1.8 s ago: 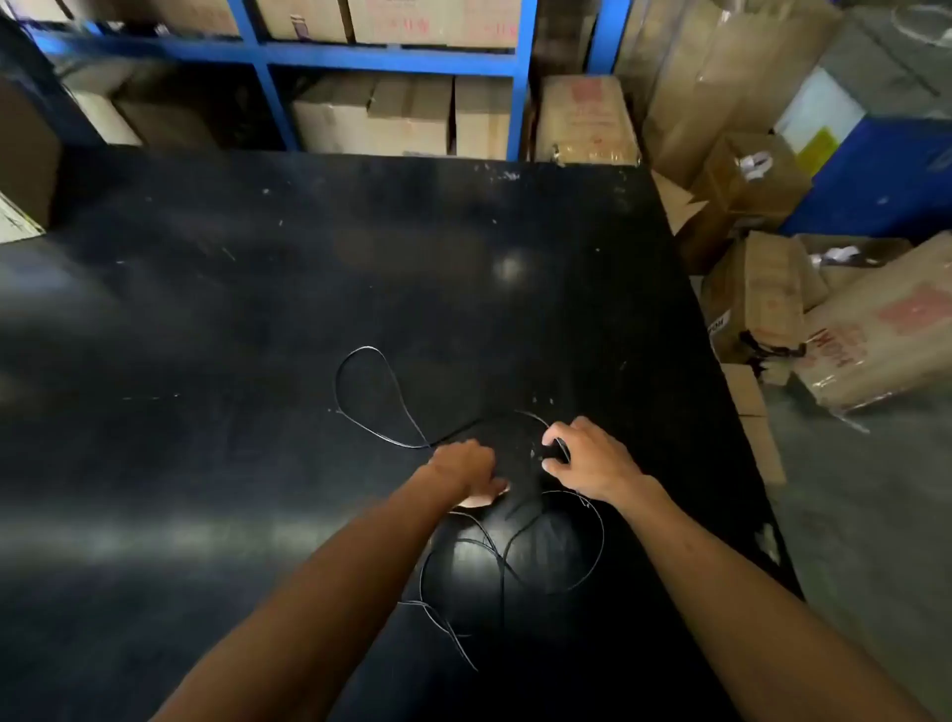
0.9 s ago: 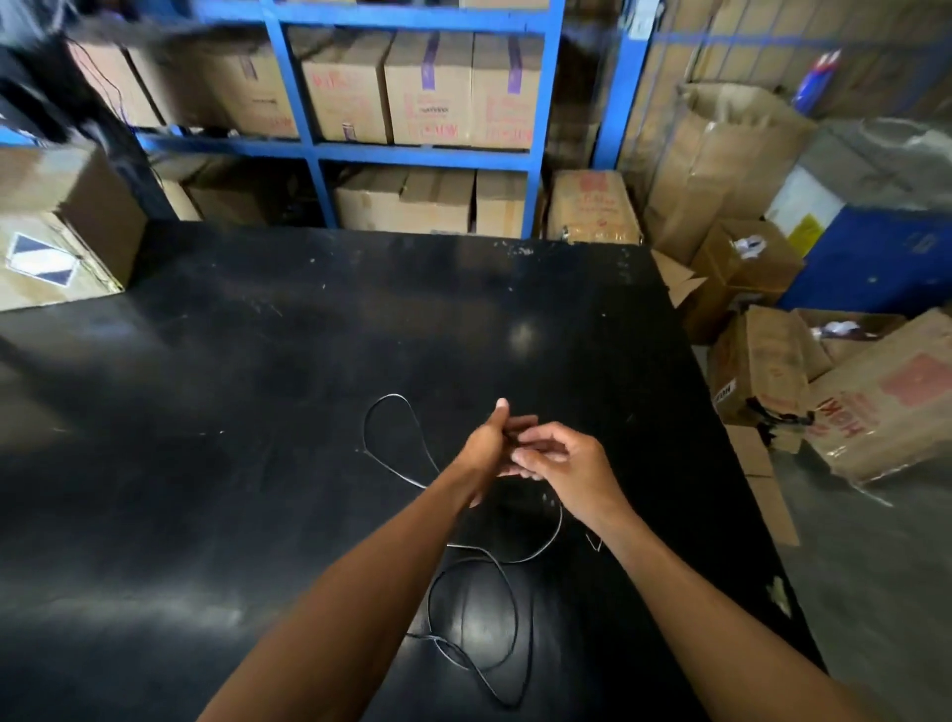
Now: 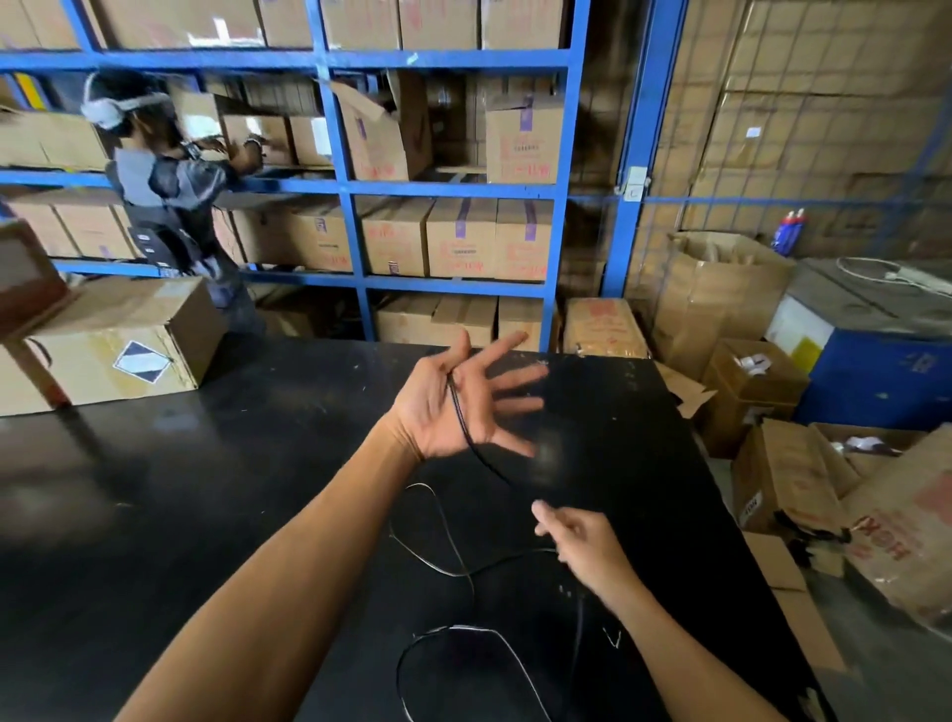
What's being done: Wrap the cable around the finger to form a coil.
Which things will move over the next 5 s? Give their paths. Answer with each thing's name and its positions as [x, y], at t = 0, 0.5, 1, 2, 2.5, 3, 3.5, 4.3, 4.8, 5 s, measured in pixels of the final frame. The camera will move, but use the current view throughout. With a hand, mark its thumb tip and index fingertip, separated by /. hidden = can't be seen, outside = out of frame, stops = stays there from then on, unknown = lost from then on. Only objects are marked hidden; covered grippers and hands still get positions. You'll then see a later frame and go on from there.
black cable: [498, 558] [481, 552] [487, 483] [482, 470] [510, 508] [470, 454] [481, 453] [453, 401] [492, 454] [499, 480]
left hand: [478, 339]/[535, 349] [448, 391]/[488, 409] [407, 313]/[452, 298] [417, 348]/[463, 346] [503, 396]/[561, 423] [427, 362]/[473, 362] [450, 356]/[507, 363] [403, 339]/[452, 334] [461, 370]/[526, 382] [486, 399]/[542, 425]
right hand: [534, 503]/[538, 537] [519, 406]/[520, 416] [496, 496]/[476, 512] [502, 468]/[484, 462] [538, 437]/[536, 444] [504, 446]/[490, 447] [499, 466]/[497, 472] [498, 438]/[478, 440] [508, 444]/[512, 445] [524, 398]/[544, 400]

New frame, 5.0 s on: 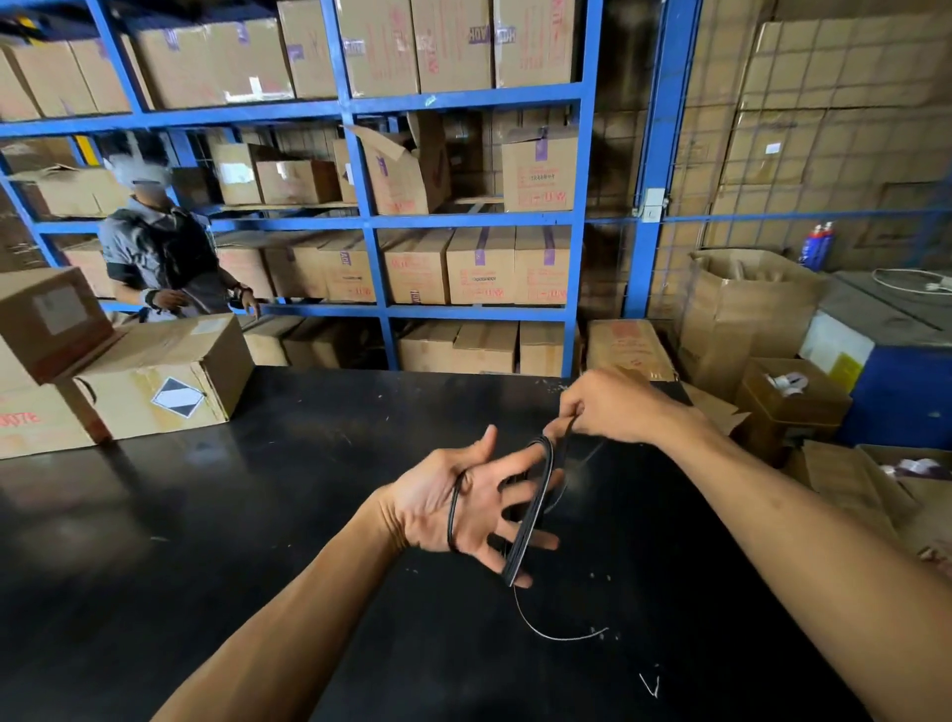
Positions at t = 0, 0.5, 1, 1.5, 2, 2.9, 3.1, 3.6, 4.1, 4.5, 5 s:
black cable: [525, 518] [531, 525] [472, 421] [529, 499] [512, 457] [519, 525] [510, 485] [501, 409] [535, 515] [505, 445] [515, 437]
left hand: [509, 437]/[568, 462] [512, 447]/[566, 474] [421, 375]/[470, 370] [498, 411]/[558, 429] [475, 403]/[522, 413] [499, 445]/[545, 468] [475, 417]/[516, 431] [450, 371]/[501, 363] [510, 436]/[563, 465] [456, 398]/[509, 403] [464, 390]/[521, 393]
right hand: [548, 431]/[569, 434] [544, 382]/[579, 385] [518, 466]/[505, 482] [550, 446]/[551, 463] [536, 440]/[563, 464] [530, 423]/[544, 419] [524, 423]/[525, 429] [526, 506]/[508, 494] [538, 415]/[543, 415] [532, 451]/[524, 435] [530, 460]/[530, 462]

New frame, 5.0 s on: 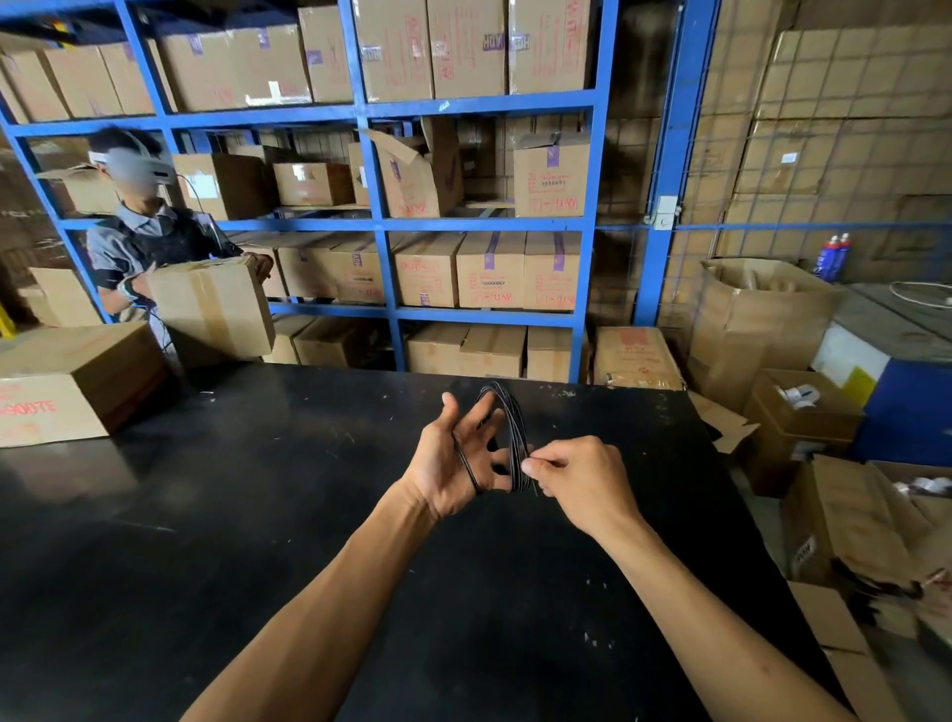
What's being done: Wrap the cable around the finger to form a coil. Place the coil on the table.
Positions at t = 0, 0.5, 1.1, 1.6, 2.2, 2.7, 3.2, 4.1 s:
black cable: [510, 439] [506, 443] [511, 456] [519, 457] [537, 443] [539, 440] [533, 441] [524, 455]
left hand: [461, 391]/[517, 395] [466, 385]/[508, 404] [443, 385]/[494, 394] [481, 474]/[493, 471] [457, 422]/[509, 449] [495, 454]/[508, 433] [514, 473]/[522, 471] [513, 491]/[515, 487]
right hand: [525, 462]/[524, 465] [512, 462]/[522, 481] [517, 470]/[520, 476] [526, 464]/[530, 471] [538, 448]/[544, 454] [542, 447]/[546, 451] [535, 457]/[534, 463] [526, 468]/[528, 476]

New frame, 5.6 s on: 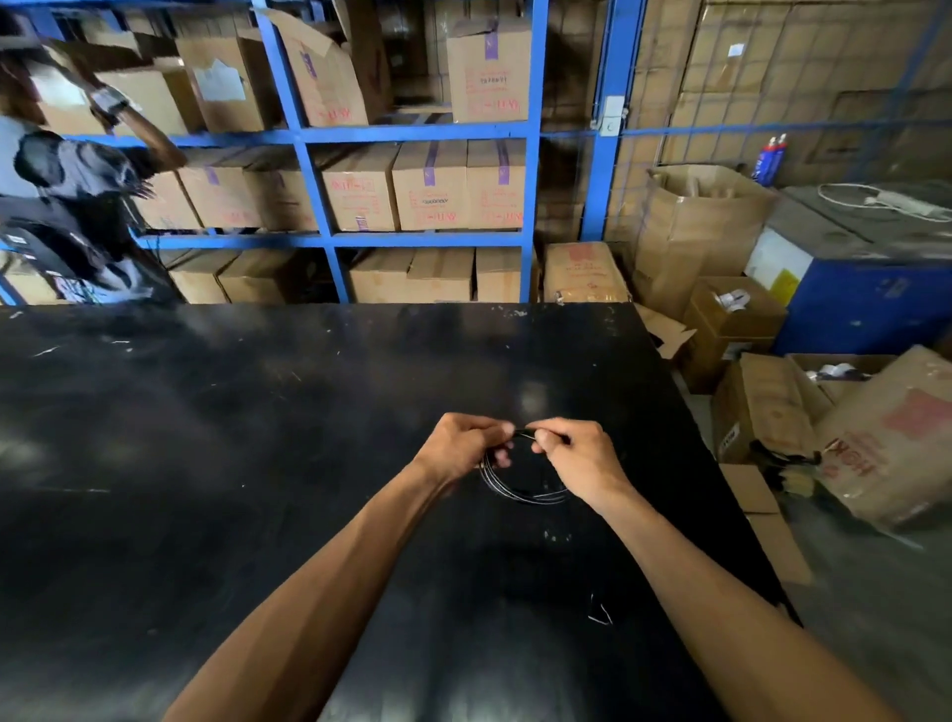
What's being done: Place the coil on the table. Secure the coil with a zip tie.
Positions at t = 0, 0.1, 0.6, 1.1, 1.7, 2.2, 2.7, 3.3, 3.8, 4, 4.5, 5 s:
black cable: [524, 469] [533, 478] [551, 522] [552, 553] [580, 567] [568, 547] [561, 543] [556, 543] [564, 513] [561, 495] [574, 491] [571, 511]
black tie with white tag: [602, 609] [602, 609] [602, 609] [622, 616] [595, 527] [571, 519] [569, 519] [562, 505] [577, 481] [572, 456] [585, 445] [572, 470]
left hand: [508, 432]/[512, 437] [515, 442]/[521, 444] [526, 494]/[538, 494] [529, 521]/[538, 523] [572, 519]/[585, 528] [551, 504]/[566, 509] [547, 501]/[561, 509] [542, 496]/[560, 505] [534, 492]/[553, 487] [528, 476]/[542, 466] [553, 480]/[563, 485] [547, 527]/[550, 522]
right hand: [542, 436]/[525, 431] [552, 446]/[537, 440] [609, 509]/[604, 511] [639, 618]/[631, 612] [595, 520]/[586, 522] [575, 501]/[567, 494] [569, 535]/[559, 501] [570, 494]/[565, 494] [586, 474]/[577, 460] [560, 473]/[602, 449] [613, 448]/[594, 469] [621, 475]/[588, 496]

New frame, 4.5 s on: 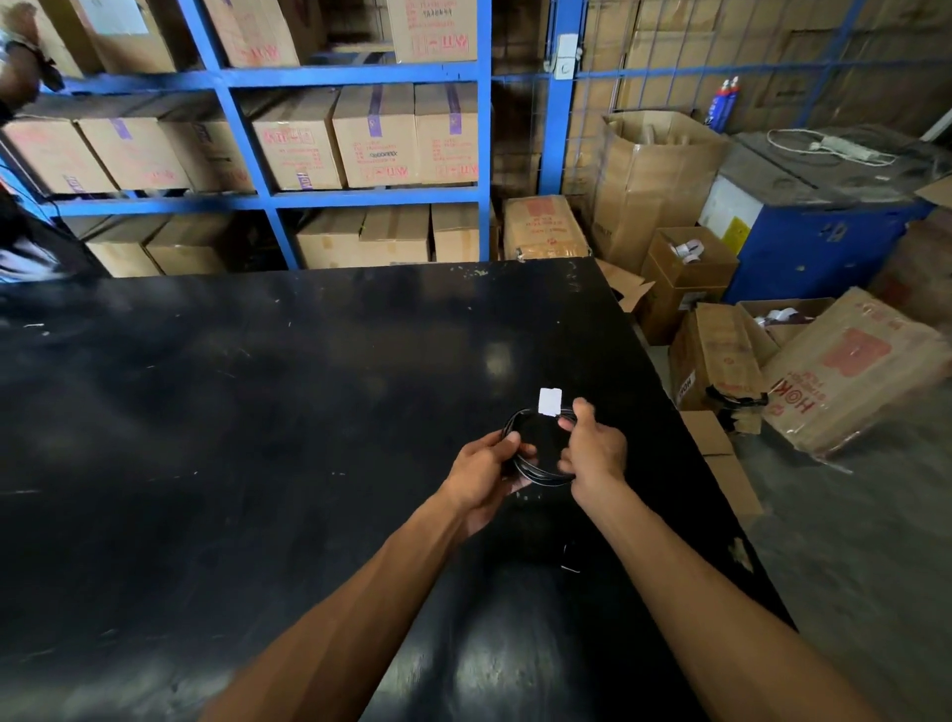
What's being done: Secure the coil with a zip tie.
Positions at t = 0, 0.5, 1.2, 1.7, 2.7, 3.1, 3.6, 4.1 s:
black cable: [541, 448] [539, 468] [523, 497] [530, 490] [533, 479] [529, 488] [525, 481] [534, 474]
black tie with white tag: [550, 402] [539, 426] [522, 455] [542, 449] [552, 440] [537, 455] [535, 446] [543, 437]
black tie with white tag: [571, 558] [571, 558] [563, 537] [534, 510] [536, 527] [521, 517] [535, 510] [536, 507]
left hand: [519, 440]/[530, 443] [516, 485]/[519, 481] [503, 511]/[505, 507] [517, 503]/[522, 498] [521, 490]/[528, 483] [520, 477]/[513, 487] [518, 477]/[512, 484] [510, 485]/[515, 480]
right hand: [578, 402]/[560, 425] [586, 428]/[555, 451] [582, 518]/[575, 522] [541, 495]/[535, 494] [555, 494]/[534, 490] [542, 499]/[532, 495] [527, 536]/[532, 501] [546, 497]/[552, 497]

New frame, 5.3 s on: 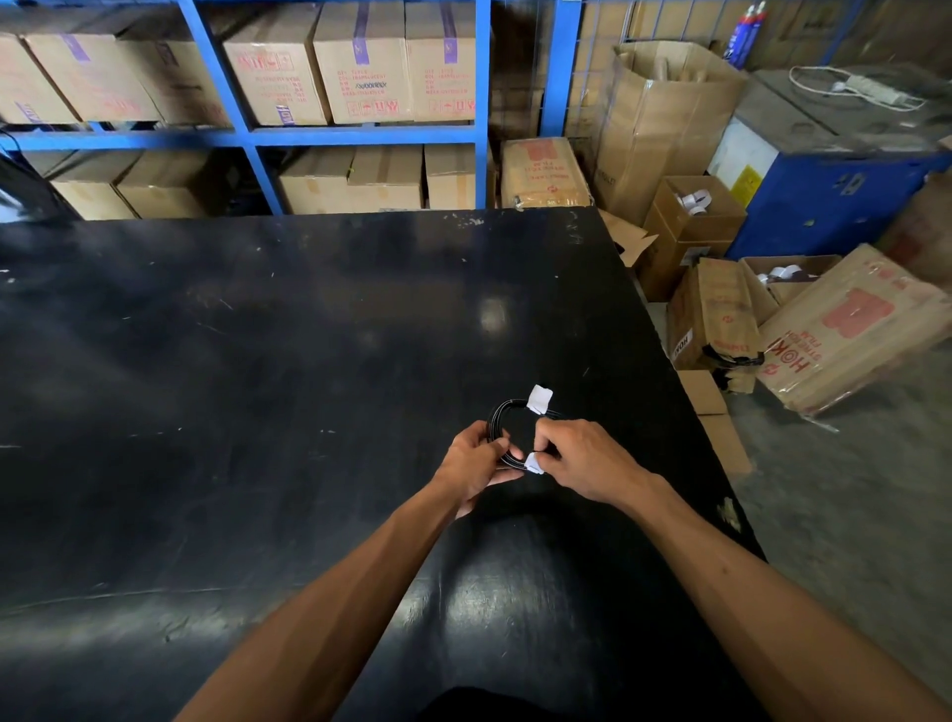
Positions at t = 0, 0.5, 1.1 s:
black cable: [524, 435] [507, 431] [505, 443]
black tie with white tag: [538, 399] [529, 397] [512, 408]
black tie with white tag: [534, 463] [518, 457] [507, 462]
left hand: [503, 442]/[509, 440] [490, 440]/[500, 435] [478, 449]/[485, 446]
right hand: [536, 453]/[547, 455] [514, 468]/[504, 430] [533, 444]/[536, 429]

